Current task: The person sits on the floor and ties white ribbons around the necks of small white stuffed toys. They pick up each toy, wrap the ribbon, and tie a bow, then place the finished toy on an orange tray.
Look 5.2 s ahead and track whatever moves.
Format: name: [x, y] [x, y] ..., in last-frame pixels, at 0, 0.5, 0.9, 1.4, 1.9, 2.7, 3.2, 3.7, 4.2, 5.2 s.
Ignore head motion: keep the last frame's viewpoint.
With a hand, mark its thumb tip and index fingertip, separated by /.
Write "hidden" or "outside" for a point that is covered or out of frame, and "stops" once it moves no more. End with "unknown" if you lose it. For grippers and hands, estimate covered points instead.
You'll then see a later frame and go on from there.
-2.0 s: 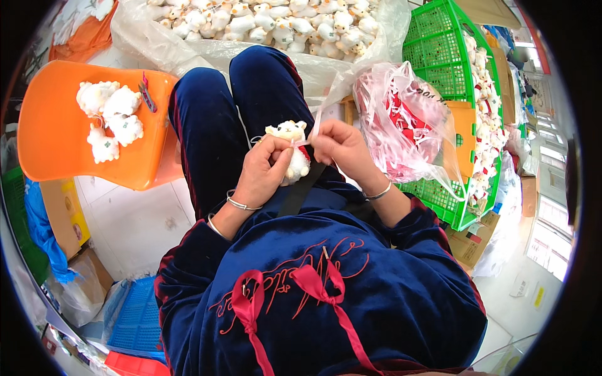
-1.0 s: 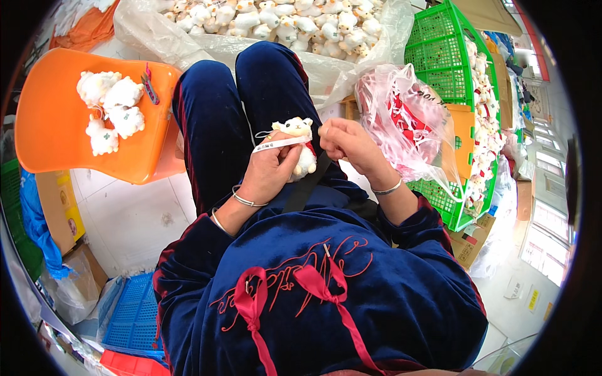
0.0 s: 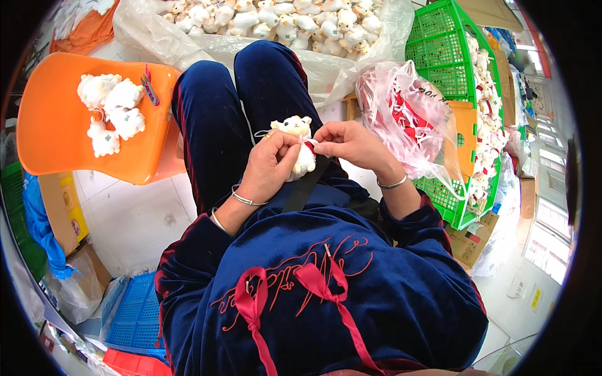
small white plush goat: [299, 148] [299, 150] [299, 151] [297, 128] [302, 146] [302, 147] [302, 147] [297, 150] stops
red bib with white ribbon ties: [308, 143] [306, 141] [309, 148] [314, 152] [318, 156] [317, 157] [308, 154] stops
left hand: [297, 148]/[295, 146] [298, 150]/[298, 145] [302, 154]/[305, 149] [309, 148]/[303, 144] [308, 145]/[308, 145] [309, 144]/[306, 146] [306, 146]/[304, 146] [302, 148]/[305, 144] [302, 152]/[298, 150] [299, 151]/[302, 146]
right hand: [317, 147]/[314, 145] [308, 143]/[304, 139] [308, 139]/[307, 141] [313, 137]/[317, 138] [313, 140]/[312, 137] [313, 148]/[315, 144] [315, 152]/[317, 145] [313, 153]/[313, 146] [311, 153]/[315, 146] [307, 153]/[310, 148]

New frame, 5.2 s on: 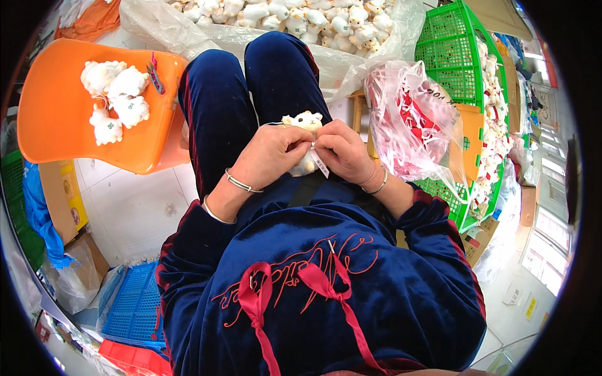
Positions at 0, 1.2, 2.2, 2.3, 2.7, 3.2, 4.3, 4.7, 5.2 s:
red bib with white ribbon ties: [314, 150] [306, 143] stops
left hand: [307, 146]/[311, 141] [291, 148]/[289, 143] [305, 145]/[297, 139] [307, 141]/[298, 136] [305, 165]/[302, 160] [299, 169]/[298, 165] [296, 149]/[292, 146] [301, 145]/[296, 148] [295, 141]/[294, 150]
right hand: [315, 148]/[319, 143] [319, 150]/[320, 141] [321, 159]/[320, 152] [316, 169]/[315, 163] [323, 162]/[324, 163] [320, 151]/[321, 149] [322, 147]/[320, 139] [318, 148]/[314, 140] [314, 144]/[315, 142]

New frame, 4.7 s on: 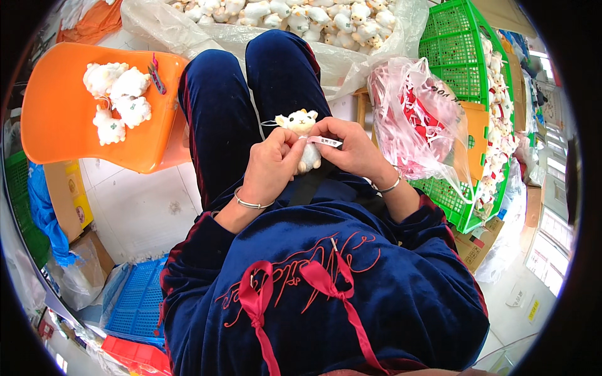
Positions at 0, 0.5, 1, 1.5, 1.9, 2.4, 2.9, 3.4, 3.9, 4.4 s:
left hand: [302, 144]/[297, 147] [295, 140]/[295, 149] [297, 151]/[289, 154] [293, 154]/[289, 157] [299, 142]/[294, 142] [299, 146]/[294, 141] [298, 142]/[292, 141] [291, 146]/[286, 146] [300, 152]/[292, 151] [293, 150]/[288, 156]

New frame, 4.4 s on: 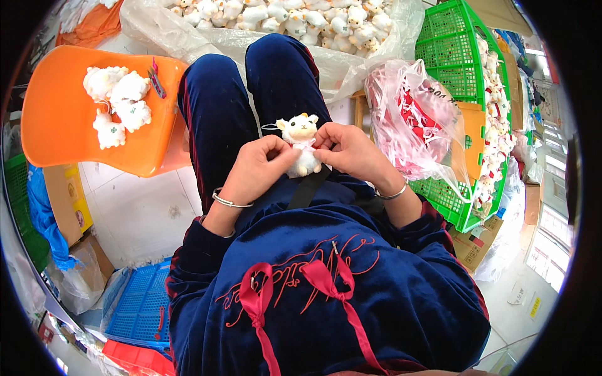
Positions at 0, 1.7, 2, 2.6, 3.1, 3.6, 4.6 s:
left hand: [292, 152]/[287, 158] [291, 146]/[286, 148] [285, 141]/[283, 143] [292, 150]/[287, 146] [285, 146]/[284, 147] [283, 146]/[283, 149] [283, 141]/[288, 149]
right hand: [314, 153]/[316, 149] [305, 143]/[308, 148] stops

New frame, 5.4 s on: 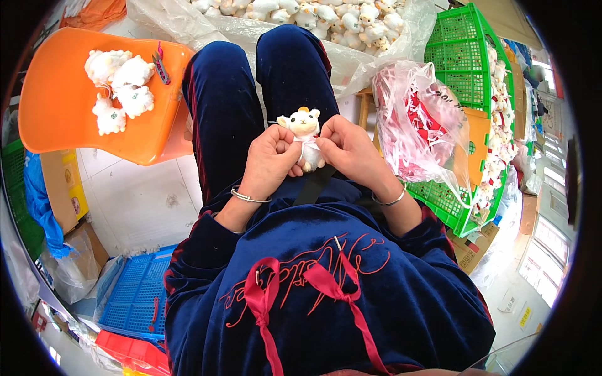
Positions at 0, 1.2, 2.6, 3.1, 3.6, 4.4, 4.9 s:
left hand: [300, 143]/[295, 143] [303, 143]/[300, 144] [306, 142]/[307, 149] [301, 138]/[306, 151] [305, 140]/[306, 149] [309, 145]/[300, 153] [302, 150]/[296, 155]
right hand: [317, 143]/[323, 142] [332, 160]/[328, 157] [323, 138]/[326, 145] [329, 132]/[326, 143] [321, 133]/[319, 139] [315, 139]/[317, 146] [324, 132]/[319, 146]

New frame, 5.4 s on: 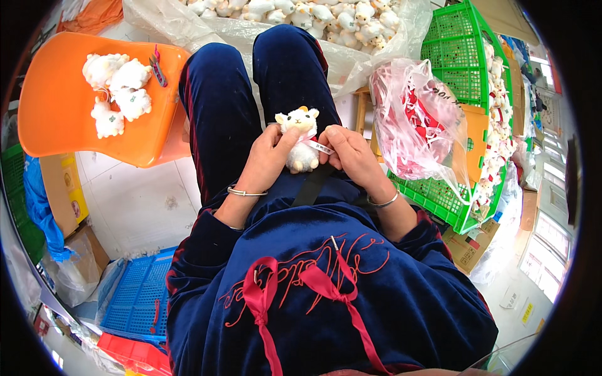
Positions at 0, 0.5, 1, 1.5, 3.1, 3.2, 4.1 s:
small white plush goat: [300, 139] [303, 121] [531, 136] hidden hidden hidden hidden
red bib with white ribbon ties: [307, 140] [299, 134] [534, 136] hidden hidden hidden hidden
small white plush goat: [108, 120] [108, 120] [108, 120] [108, 120] [277, 155] [292, 153] [280, 154]
red bib with white ribbon ties: hidden hidden hidden hidden [457, 92] [464, 97] [280, 79]
left hand: [295, 130]/[293, 134] [299, 139]/[290, 111] [216, 111]/[223, 97] [121, 132]/[123, 124] [269, 159]/[267, 131] [283, 162]/[283, 138] [234, 87]/[234, 76]
right hand: [328, 128]/[319, 150] [306, 159]/[306, 122] [463, 118]/[454, 118] [403, 123]/[406, 124] [457, 106]/[455, 103] [465, 107]/[463, 102] [298, 80]/[263, 104]

